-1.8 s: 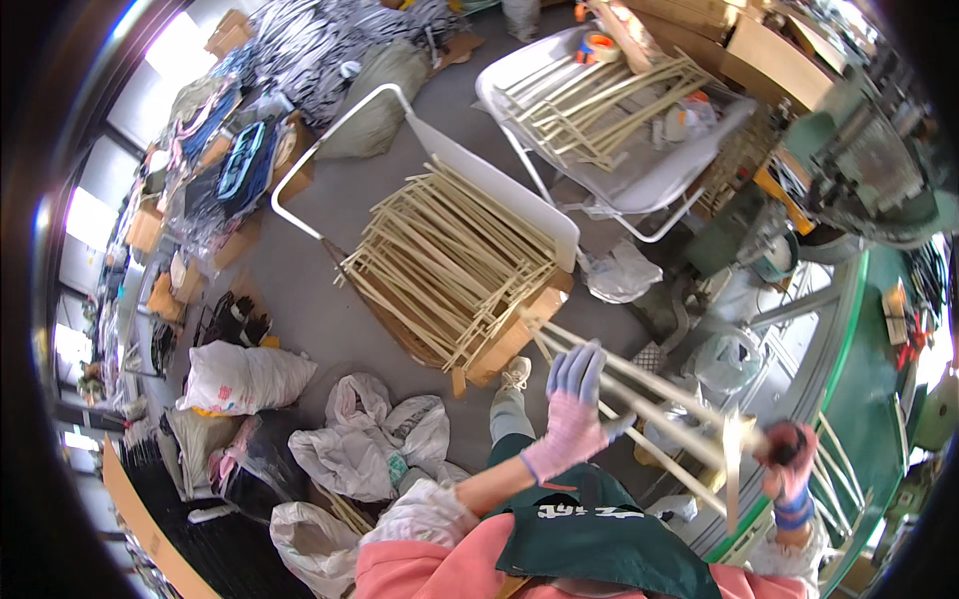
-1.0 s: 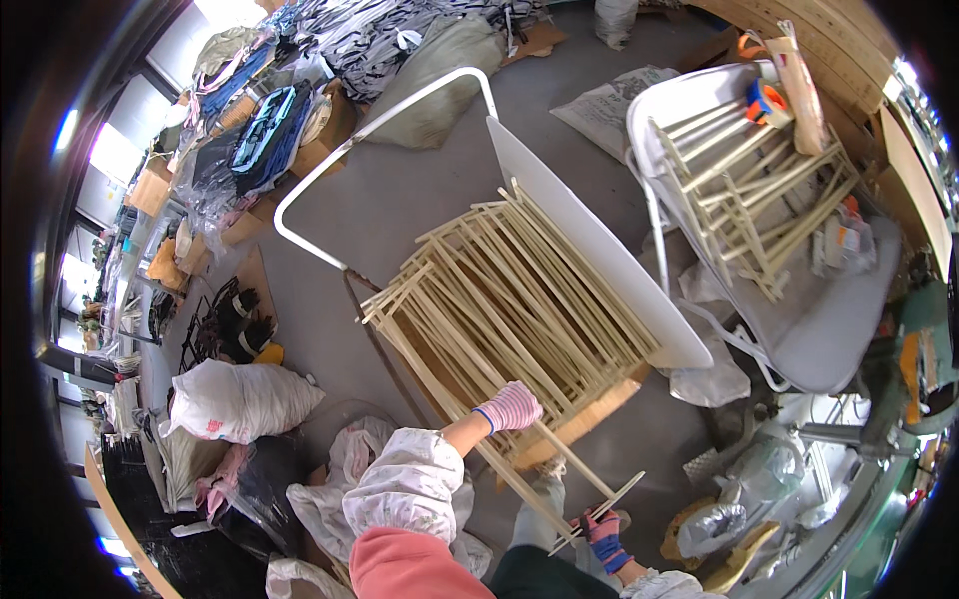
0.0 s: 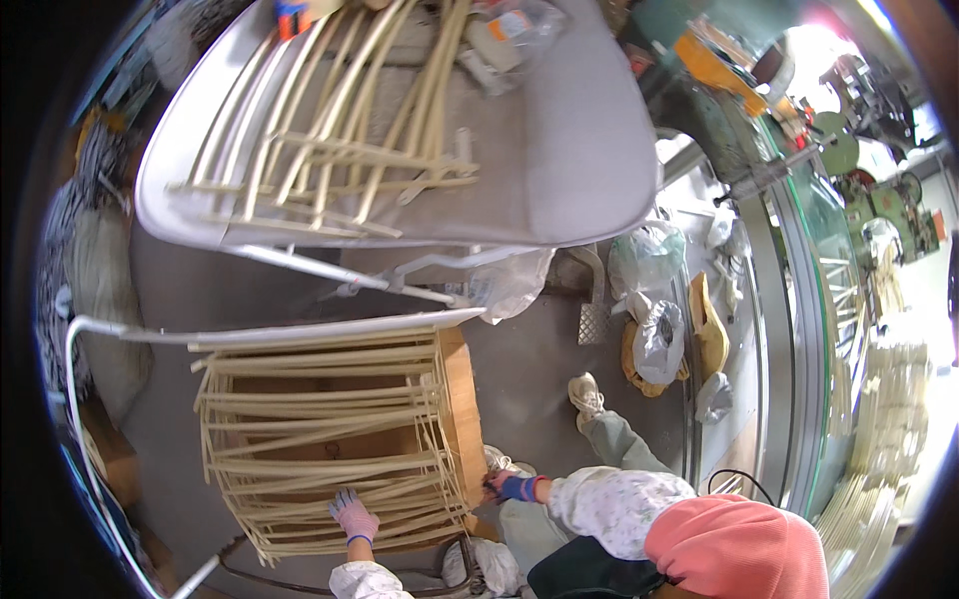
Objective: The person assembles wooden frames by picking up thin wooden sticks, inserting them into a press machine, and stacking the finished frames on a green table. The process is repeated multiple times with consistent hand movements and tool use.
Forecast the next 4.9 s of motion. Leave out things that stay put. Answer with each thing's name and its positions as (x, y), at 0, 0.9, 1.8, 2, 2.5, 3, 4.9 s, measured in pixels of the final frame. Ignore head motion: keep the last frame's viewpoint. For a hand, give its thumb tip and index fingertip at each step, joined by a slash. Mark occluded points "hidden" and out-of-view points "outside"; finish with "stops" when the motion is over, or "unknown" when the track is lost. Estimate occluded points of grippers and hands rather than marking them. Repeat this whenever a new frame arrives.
cream two-rod frame: hidden hidden hidden hidden (854, 276) (864, 283) (952, 262)
cream two-rod frame: hidden hidden hidden hidden (859, 301) (868, 309) (956, 291)
left hand: (370, 514)/(347, 489) (538, 373)/(529, 361) (543, 388)/(540, 382) (573, 424)/(571, 418) (738, 399)/(739, 394) (811, 305)/(804, 308) (929, 233)/(932, 222)
right hand: (481, 487)/(480, 491) (463, 262)/(466, 245) (498, 278)/(499, 271) (576, 350)/(577, 348) (815, 324)/(824, 315) (819, 327)/(820, 320) unknown

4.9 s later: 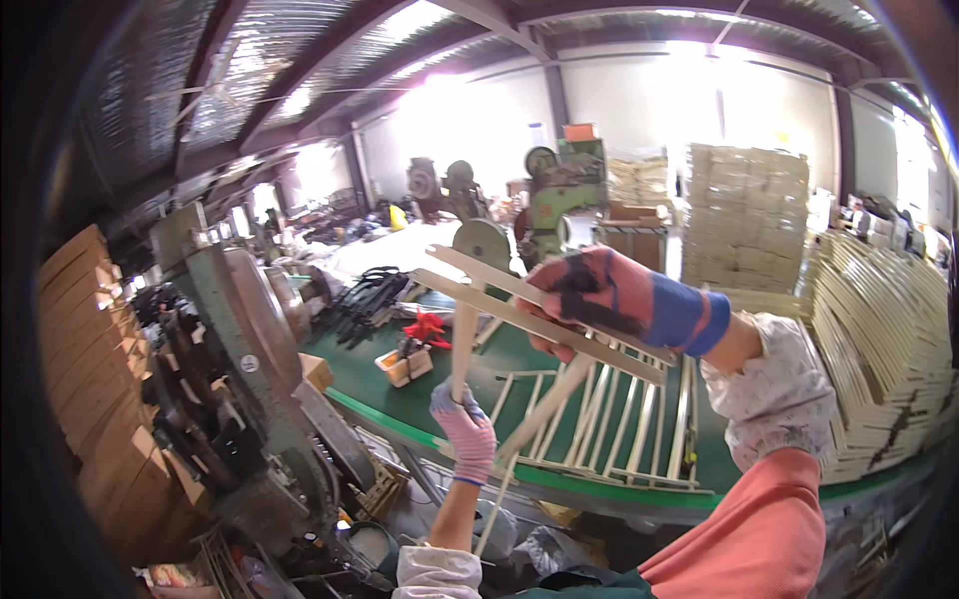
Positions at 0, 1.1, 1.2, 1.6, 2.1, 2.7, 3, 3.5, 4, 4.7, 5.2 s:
cream two-rod frame: hidden (545, 559) (567, 559) (577, 564) (577, 564) (577, 564) (577, 564) (578, 579) (519, 585) (476, 514) (528, 403)
cream two-rod frame: (502, 367) (469, 397) (475, 390) (491, 434) (479, 523) (483, 563) outside outside outside outside (405, 592)
cream two-rod frame: (539, 374) (530, 426) (535, 427) (535, 464) (496, 529) (487, 553) outside outside outside outside (408, 587)
left hand: (468, 391)/(457, 380) (461, 528)/(480, 520) (461, 527)/(480, 527) (439, 553)/(443, 552) (477, 534)/(481, 528) (384, 598)/outside outside outside outside outside outside
right hand: (549, 307)/(525, 309) (487, 328)/(484, 324) (505, 326)/(500, 325) (506, 391)/(514, 391) (505, 521)/(499, 529) (594, 594)/(592, 594) outside (603, 596)/outside outside (517, 544)/(516, 552) (548, 379)/(547, 383)

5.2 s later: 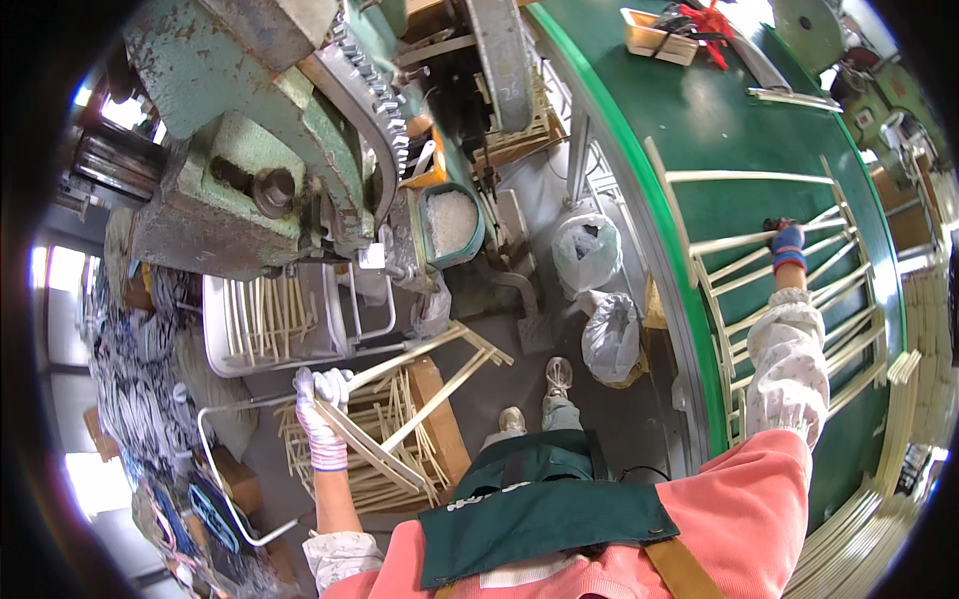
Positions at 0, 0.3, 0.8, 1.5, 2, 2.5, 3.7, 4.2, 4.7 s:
cream two-rod frame: (752, 208) (751, 186) (742, 185) stops
cream two-rod frame: (412, 392) (406, 386) (439, 383) (436, 365) (440, 335) (446, 313) (467, 314) (462, 305) (439, 310)
cream two-rod frame: (417, 400) (411, 394) (431, 395) (384, 392) (407, 355) (404, 362) (352, 390) (318, 426) (304, 457)
left hand: (301, 370)/(321, 401) (306, 369)/(331, 401) (372, 334)/(398, 343) (366, 307)/(391, 324) (390, 270)/(395, 282) (394, 277)/(398, 289) (322, 334)/(341, 330) (270, 386)/(290, 393) (211, 466)/(229, 446)
right hand: (787, 211)/(783, 214) (796, 194)/(791, 197) (476, 372)/(453, 352) (478, 393)/(456, 391) (471, 338)/(449, 338) (454, 246)/(443, 239) (430, 247)/(418, 241) (416, 247)/(408, 253) (446, 351)/(439, 350)

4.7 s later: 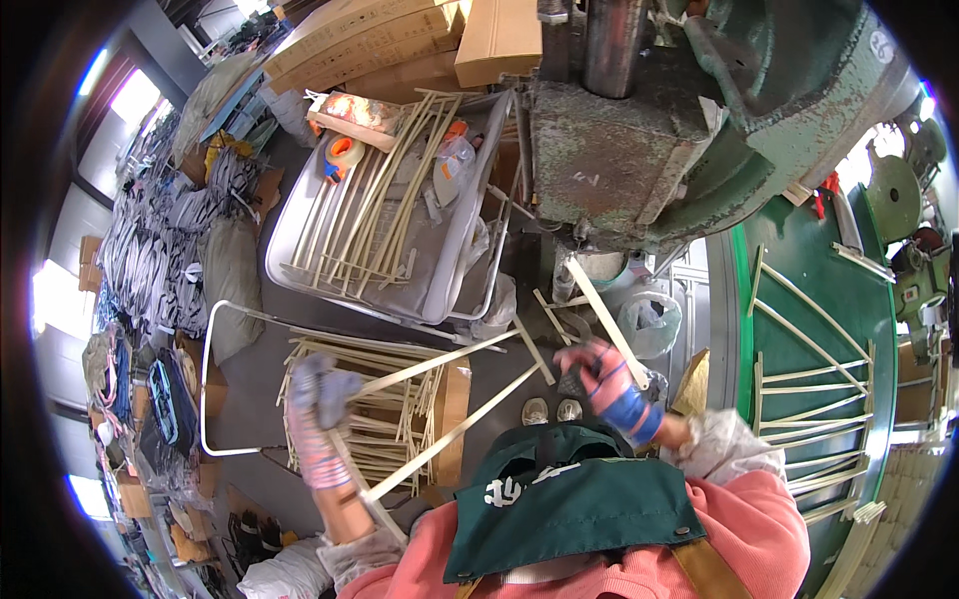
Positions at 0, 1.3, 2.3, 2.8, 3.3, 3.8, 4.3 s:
cream two-rod frame: (427, 404) (435, 435) (526, 326) (520, 323) (521, 330) (518, 313) (513, 304)
left hand: (297, 372)/(326, 359) (485, 426)/(495, 437) (559, 292)/(564, 304) (555, 292)/(563, 302) (551, 293)/(560, 306) (524, 314)/(523, 329) (515, 301)/(511, 316)
right hand: (576, 358)/(569, 355) (456, 441)/(440, 419) (617, 323)/(596, 280) (612, 319)/(594, 280) (597, 307)/(594, 306) (610, 312)/(601, 280) (624, 317)/(617, 320)

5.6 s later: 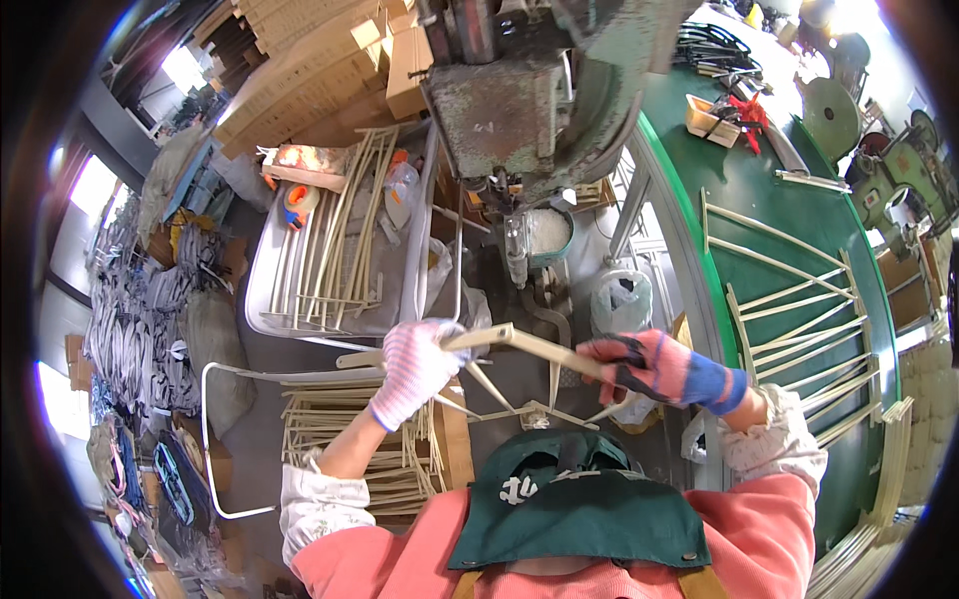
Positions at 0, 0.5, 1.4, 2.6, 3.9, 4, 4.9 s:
cream two-rod frame: (577, 371) (625, 297) (581, 385) (560, 303) (544, 310) (546, 314) (569, 283)
cream two-rod frame: (442, 359) (329, 410) (513, 439) (507, 319) (497, 307) (497, 306) (488, 304)
left hand: (474, 351)/(458, 340) (221, 443)/(236, 442) (542, 422)/(544, 387) (519, 262)/(522, 263) (506, 259)/(505, 242) stops
right hand: (619, 364)/(596, 350) (664, 349)/(671, 315) (611, 368)/(615, 355) (543, 256)/(545, 250) (533, 243)/(522, 247) (538, 241)/(531, 231) (518, 238)/(514, 254)

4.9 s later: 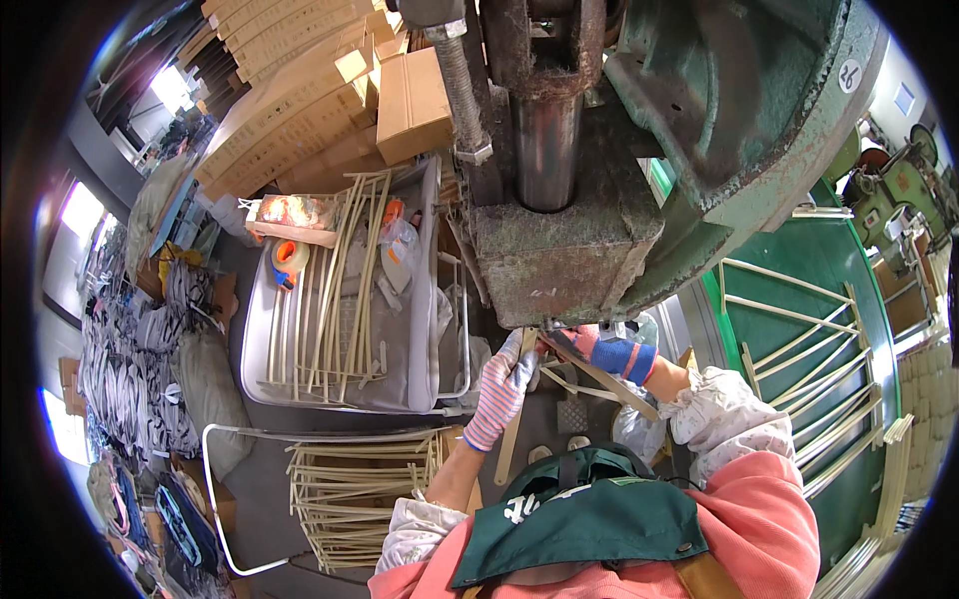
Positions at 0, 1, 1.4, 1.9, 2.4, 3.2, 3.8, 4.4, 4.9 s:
cream two-rod frame: (596, 377) (583, 368) (584, 372) (583, 365) (579, 440) (597, 522) (607, 486) (617, 495) (627, 491)
cream two-rod frame: (514, 407) (507, 394) (497, 394) (496, 386) (459, 481) (501, 578) (555, 544) (493, 508) (497, 535)
left hand: (530, 354)/(527, 331) (512, 403)/(512, 399) (492, 400)/(499, 416) (486, 406)/(487, 410) (449, 506)/(436, 489) outside/(495, 597) outside/(590, 556) (479, 511)/(461, 490) (501, 550)/(468, 534)
right hand: (541, 331)/(537, 345) (597, 377)/(598, 376) (600, 369)/(600, 374) (604, 373)/(600, 372) (614, 456)/(612, 437) (645, 520)/(640, 509) (663, 394)/(672, 390) (621, 485)/(606, 459) (650, 486)/(665, 481)

